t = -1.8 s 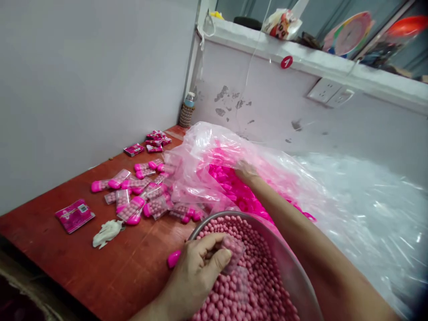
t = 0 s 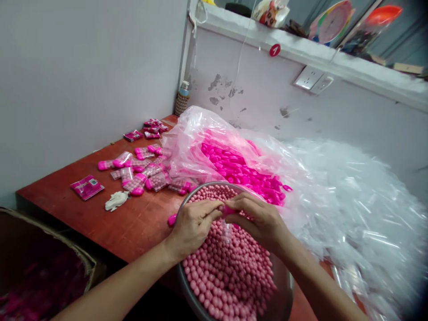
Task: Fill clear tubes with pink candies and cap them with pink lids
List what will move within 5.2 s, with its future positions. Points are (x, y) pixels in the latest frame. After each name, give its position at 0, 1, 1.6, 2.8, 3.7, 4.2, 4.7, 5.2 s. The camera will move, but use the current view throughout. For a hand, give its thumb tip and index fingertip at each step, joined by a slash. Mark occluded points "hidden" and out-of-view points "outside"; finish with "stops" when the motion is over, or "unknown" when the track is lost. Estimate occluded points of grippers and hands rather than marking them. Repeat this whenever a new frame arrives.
clear plastic tube: (219, 210) (220, 211) (202, 188) (209, 216) (186, 177) hidden hidden hidden
pink flip lid: (228, 210) (233, 210) (217, 185) (219, 214) (196, 171) hidden hidden hidden
clear plastic tube: (227, 233) (227, 233) (227, 233) (227, 233) (227, 233) (227, 225) (234, 216) (229, 222)
left hand: (220, 211)/(230, 204) (221, 209)/(229, 203) (201, 185)/(204, 176) (212, 215)/(223, 207) (191, 175)/(191, 166) (221, 216)/(225, 207) (240, 227)/(242, 215) (235, 233)/(242, 222)
right hand: (229, 217)/(227, 208) (245, 201)/(233, 198) (236, 193)/(224, 191) (223, 209)/(212, 210) (244, 200)/(229, 197) (225, 230)/(227, 222) (245, 219)/(238, 214) (235, 233)/(232, 238)

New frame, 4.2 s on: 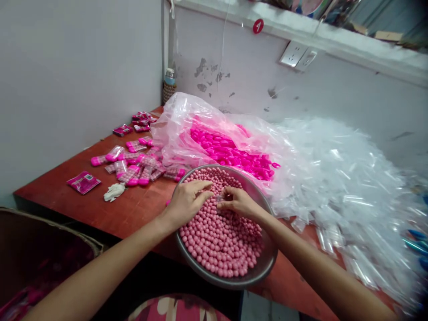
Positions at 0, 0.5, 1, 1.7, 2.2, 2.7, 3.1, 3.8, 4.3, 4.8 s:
clear plastic tube: (220, 202) (223, 191) (220, 197) (221, 196) (218, 189) (217, 188) (216, 185) (217, 184) (217, 189) (213, 197)
pink flip lid: hidden hidden hidden hidden hidden hidden hidden (223, 175) (233, 180) (222, 197)
left hand: (211, 191)/(215, 184) (226, 197)/(230, 187) (224, 203)/(230, 194) (221, 200)/(225, 200) (220, 197)/(227, 195) (218, 194)/(225, 189) (216, 194)/(223, 187) (217, 190)/(223, 182) (218, 192)/(225, 190) (215, 199)/(224, 197)
right hand: (218, 205)/(220, 199) (233, 191)/(228, 189) (227, 207)/(225, 212) (226, 212)/(225, 215) (233, 186)/(228, 184) (229, 141)/(227, 141) (232, 143)/(232, 143) (229, 177)/(227, 168) (234, 182)/(231, 171) (234, 203)/(218, 190)

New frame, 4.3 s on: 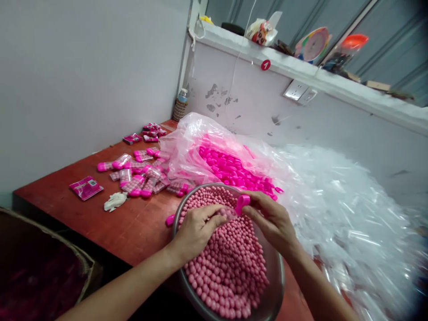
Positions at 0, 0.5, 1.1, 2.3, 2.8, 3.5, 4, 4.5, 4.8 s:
clear plastic tube: (227, 213) (222, 221) (220, 216) (219, 213) hidden hidden hidden hidden hidden
pink flip lid: (241, 204) (231, 222) (228, 216) (226, 203) hidden hidden hidden hidden hidden
bunch of clear plastic tubes: hidden hidden hidden hidden hidden (313, 267) (321, 320) outside (313, 320)
left hand: (226, 216)/(233, 214) (223, 223)/(231, 222) (222, 217)/(232, 214) (217, 205)/(221, 199) unknown
right hand: (243, 207)/(240, 195) (243, 230)/(228, 214) (237, 224)/(225, 208) (240, 199)/(220, 205) (328, 232)/(320, 239) (314, 271)/(313, 261) outside/(326, 314) outside outside/(315, 320)

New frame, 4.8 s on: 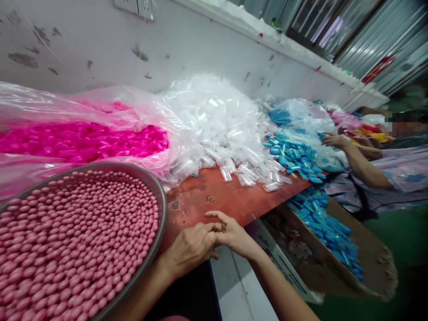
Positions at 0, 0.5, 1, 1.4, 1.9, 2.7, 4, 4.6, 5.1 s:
bunch of clear plastic tubes: (200, 221) (187, 219) (192, 210) (190, 215) (204, 235) (212, 242) (209, 231) (204, 221) (200, 221)
left hand: (218, 250)/(217, 239) (201, 222)/(190, 201) (199, 212)/(188, 206) (201, 217)/(189, 207) (214, 255)/(206, 206) (182, 207)/(189, 205) (195, 216)/(202, 223) (216, 241)/(205, 202) (216, 234)/(206, 211)
right hand: (208, 240)/(206, 217) (221, 175)/(227, 170) (206, 215)/(206, 204) (213, 232)/(215, 218) (212, 263)/(211, 221) (201, 252)/(205, 227) (199, 242)/(205, 218) (200, 232)/(200, 207) (201, 240)/(204, 208)

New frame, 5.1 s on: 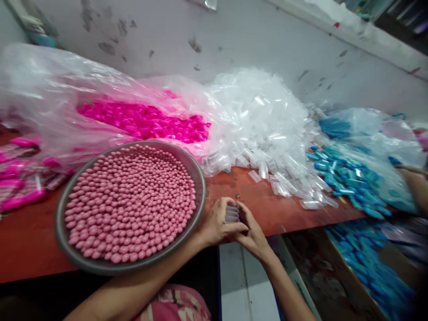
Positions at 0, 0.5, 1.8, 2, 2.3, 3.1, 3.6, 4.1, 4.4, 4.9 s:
bunch of clear plastic tubes: (232, 213) (207, 192) (130, 172) (151, 179) (147, 177) (137, 170) (140, 178) (128, 173) (122, 171) (110, 165)
left hand: (249, 230)/(240, 206) (223, 259)/(185, 166) (119, 189)/(122, 185) (109, 184)/(113, 176) (99, 183)/(104, 176) (131, 175)/(138, 168) (139, 183)/(147, 177) (124, 188)/(132, 158) (107, 176)/(118, 168) (96, 173)/(110, 167)
right hand: (230, 231)/(236, 202) (193, 209)/(193, 174) (126, 190)/(133, 160) (152, 186)/(147, 172) (147, 198)/(135, 188) (133, 187)/(138, 162) (138, 184)/(137, 164) (133, 192)/(127, 191) (135, 165)/(138, 164) (148, 116)/(150, 113)

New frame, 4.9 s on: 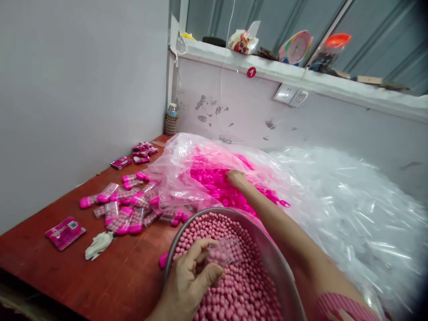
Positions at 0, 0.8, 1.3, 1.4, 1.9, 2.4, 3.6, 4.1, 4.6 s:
bunch of clear plastic tubes: (224, 252) (226, 272) (225, 254) (223, 252) (225, 254) (229, 266) (220, 270) (216, 266) (213, 262)
pink flip lid: hidden hidden hidden hidden hidden hidden (218, 248) (219, 258) (212, 247)
left hand: (219, 264)/(218, 249) (217, 265)/(216, 248) (219, 268)/(218, 253) (219, 268)/(219, 254) (220, 268)/(219, 252) (217, 265)/(216, 246) (209, 252)/(216, 241) (214, 261)/(222, 246) (210, 252)/(216, 236)
right hand: (224, 177)/(225, 174) (234, 189)/(231, 183) (246, 190)/(244, 177) (255, 191)/(255, 177) (246, 191)/(244, 192) (234, 181)/(234, 177) (233, 260)/(223, 233) (223, 254)/(208, 248) (213, 239)/(203, 243)

